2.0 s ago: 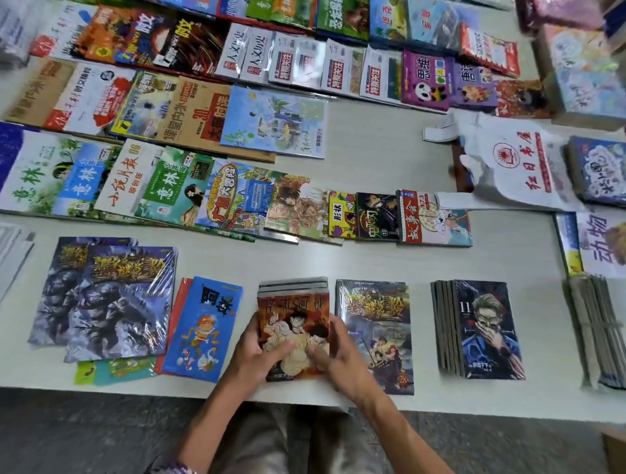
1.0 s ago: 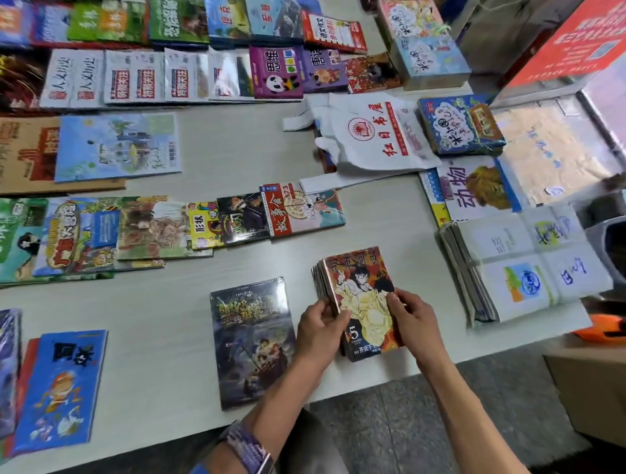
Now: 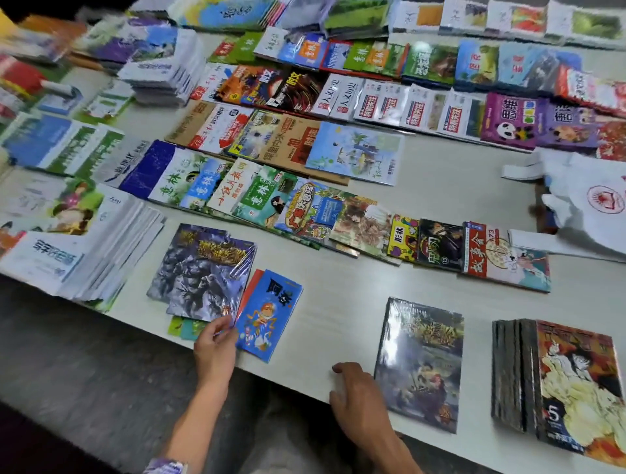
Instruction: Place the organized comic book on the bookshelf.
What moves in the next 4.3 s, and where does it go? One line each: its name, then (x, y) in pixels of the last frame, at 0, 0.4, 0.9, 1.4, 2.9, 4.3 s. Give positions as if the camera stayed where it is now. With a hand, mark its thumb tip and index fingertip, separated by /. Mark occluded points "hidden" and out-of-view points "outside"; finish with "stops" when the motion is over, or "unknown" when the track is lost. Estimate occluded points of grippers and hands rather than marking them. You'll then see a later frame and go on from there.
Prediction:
purple shrink-wrapped comic books: (212, 279) (208, 279) (211, 260) (214, 274) (424, 352) (392, 338)
dark purple comic book: (174, 259) (164, 246) (156, 247) (181, 258) hidden hidden
teal and green booklets: (186, 328) (186, 328) (186, 328) (186, 328) (186, 328) (235, 295)
blue and red booklets: (267, 315) (267, 315) (267, 315) (267, 315) (267, 315) (279, 307)
left hand: (238, 332)/(235, 320) (163, 282)/(160, 272) (180, 273)/(194, 260) (181, 277)/(165, 265) (392, 363)/(392, 348) (226, 301)/(227, 291)
right hand: (334, 394)/(332, 368) (243, 330)/(247, 318) (184, 266)/(217, 261) (206, 287)/(224, 276) (445, 368)/(448, 352) (277, 312)/(278, 305)

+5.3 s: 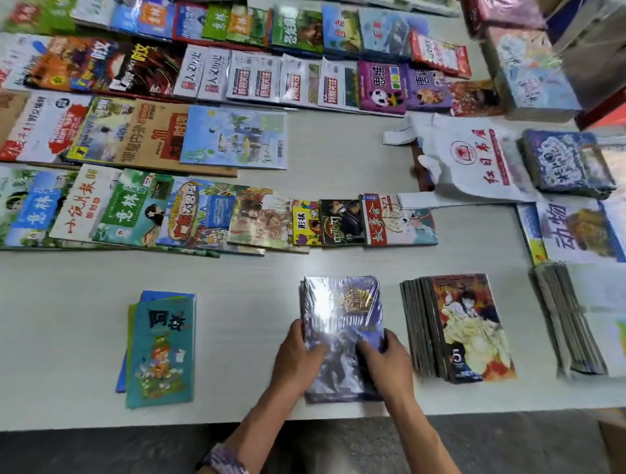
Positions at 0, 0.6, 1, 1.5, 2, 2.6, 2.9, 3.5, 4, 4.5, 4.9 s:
purple shrink-wrapped comic books: (342, 337) (327, 357) (292, 324) (303, 347) (268, 367) outside outside hidden hidden hidden hidden
left hand: (329, 346)/(322, 331) (307, 372)/(301, 354) (275, 361)/(269, 323) (279, 375)/(273, 333) (252, 385)/(234, 352) outside outside unknown
right hand: (358, 339)/(367, 343) (330, 345)/(336, 329) (328, 347)/(312, 313) (334, 363)/(322, 327) (284, 358)/(285, 346) outside outside unknown

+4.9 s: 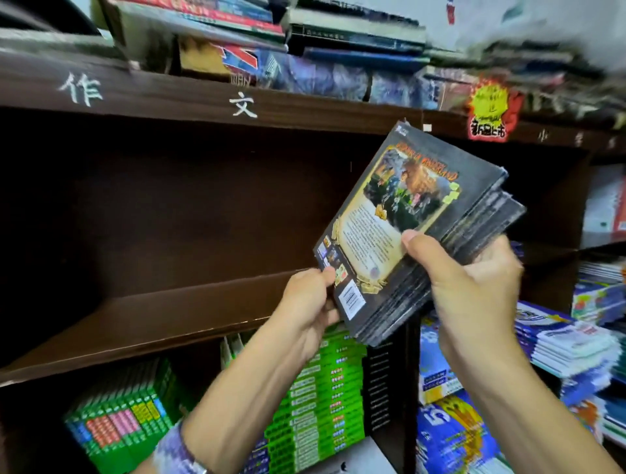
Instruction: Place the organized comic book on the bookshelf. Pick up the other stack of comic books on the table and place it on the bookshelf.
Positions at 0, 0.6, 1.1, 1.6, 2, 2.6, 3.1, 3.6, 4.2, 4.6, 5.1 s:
purple shrink-wrapped comic books: (406, 230) (386, 225) (377, 221) (372, 224) (372, 226) (348, 281) hidden hidden hidden hidden hidden
left hand: (333, 273)/(346, 270) (350, 261)/(360, 257) (377, 285)/(352, 249) (367, 279)/(355, 264) (366, 280)/(356, 265) outside unknown
right hand: (407, 236)/(436, 224) (376, 210)/(392, 208) (361, 232)/(395, 202) (367, 279)/(374, 254) (365, 287)/(369, 264) outside unknown

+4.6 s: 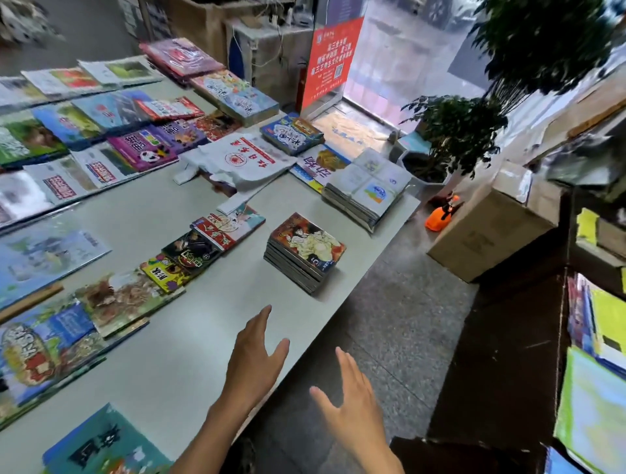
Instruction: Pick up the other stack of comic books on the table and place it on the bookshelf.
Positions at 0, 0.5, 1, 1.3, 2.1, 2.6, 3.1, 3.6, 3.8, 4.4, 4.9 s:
stack of manga with orange-red cover: (305, 250) (305, 250) (308, 250) (308, 251) (321, 311) (320, 320) (335, 300) (374, 288) (415, 323) outside hidden
left hand: (286, 335)/(268, 302) (308, 275)/(284, 270) (311, 245)/(297, 257) (313, 247)/(298, 257) (316, 310)/(308, 312) (313, 325)/(301, 325) (327, 298)/(305, 298) (359, 283)/(348, 267) (395, 313)/(389, 289) outside unknown
right hand: (312, 383)/(341, 342) (329, 263)/(343, 248) (308, 238)/(308, 245) (308, 239)/(306, 249) (330, 313)/(327, 312) (331, 324)/(326, 317) (349, 301)/(334, 302) (380, 312)/(381, 286) (415, 355)/(427, 322) outside unknown

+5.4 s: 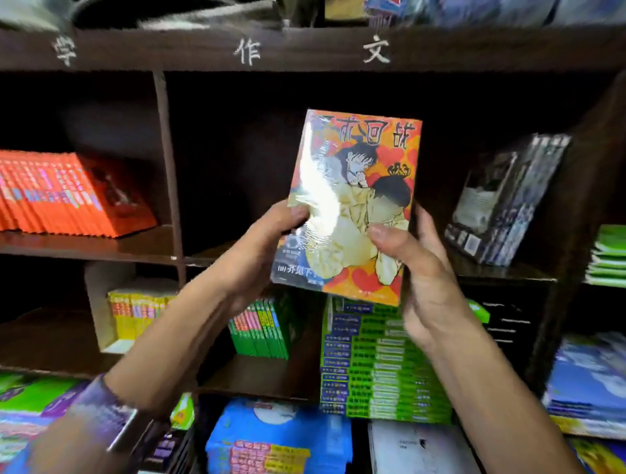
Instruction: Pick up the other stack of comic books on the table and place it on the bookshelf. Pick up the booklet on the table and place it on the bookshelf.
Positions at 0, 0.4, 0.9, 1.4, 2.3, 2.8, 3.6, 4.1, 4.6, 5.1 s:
stack of manga with orange-red cover: (349, 207) (407, 197) (447, 197) (464, 204) (456, 203) (455, 203) (457, 192) stops
left hand: (307, 218)/(328, 221) (389, 199)/(395, 209) (404, 208)/(401, 199) (429, 232)/(422, 190) (418, 249)/(411, 218) (418, 248)/(399, 221) (190, 400)/(154, 350) outside unknown
right hand: (367, 242)/(382, 199) (413, 221)/(448, 178) (400, 226)/(458, 200) (433, 257)/(452, 220) (428, 252)/(433, 249) (424, 254)/(425, 249) outside/(236, 462) outside unknown

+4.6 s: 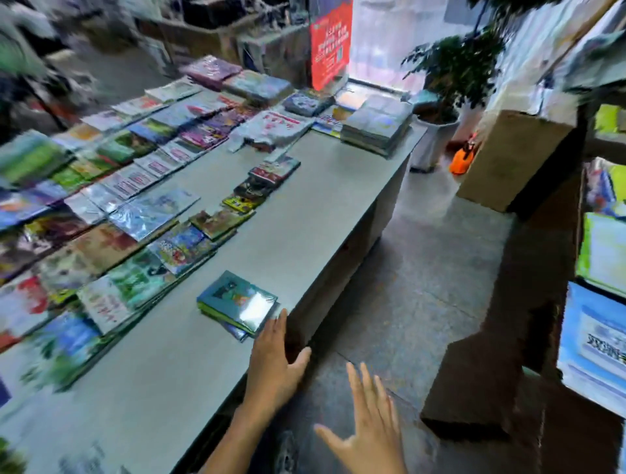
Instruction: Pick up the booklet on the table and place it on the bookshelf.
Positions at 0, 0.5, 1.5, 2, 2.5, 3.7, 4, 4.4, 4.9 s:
teal and green booklets: (238, 302) (233, 299) (217, 314) (259, 312) (461, 336) hidden hidden hidden hidden
left hand: (309, 348)/(284, 311) (224, 331)/(210, 328) (209, 332)/(206, 303) (240, 326)/(241, 309) (440, 375)/(449, 324) unknown
right hand: (309, 432)/(347, 370) (250, 303)/(260, 285) (227, 318)/(217, 301) (255, 323)/(262, 307) (470, 359)/(483, 347) unknown

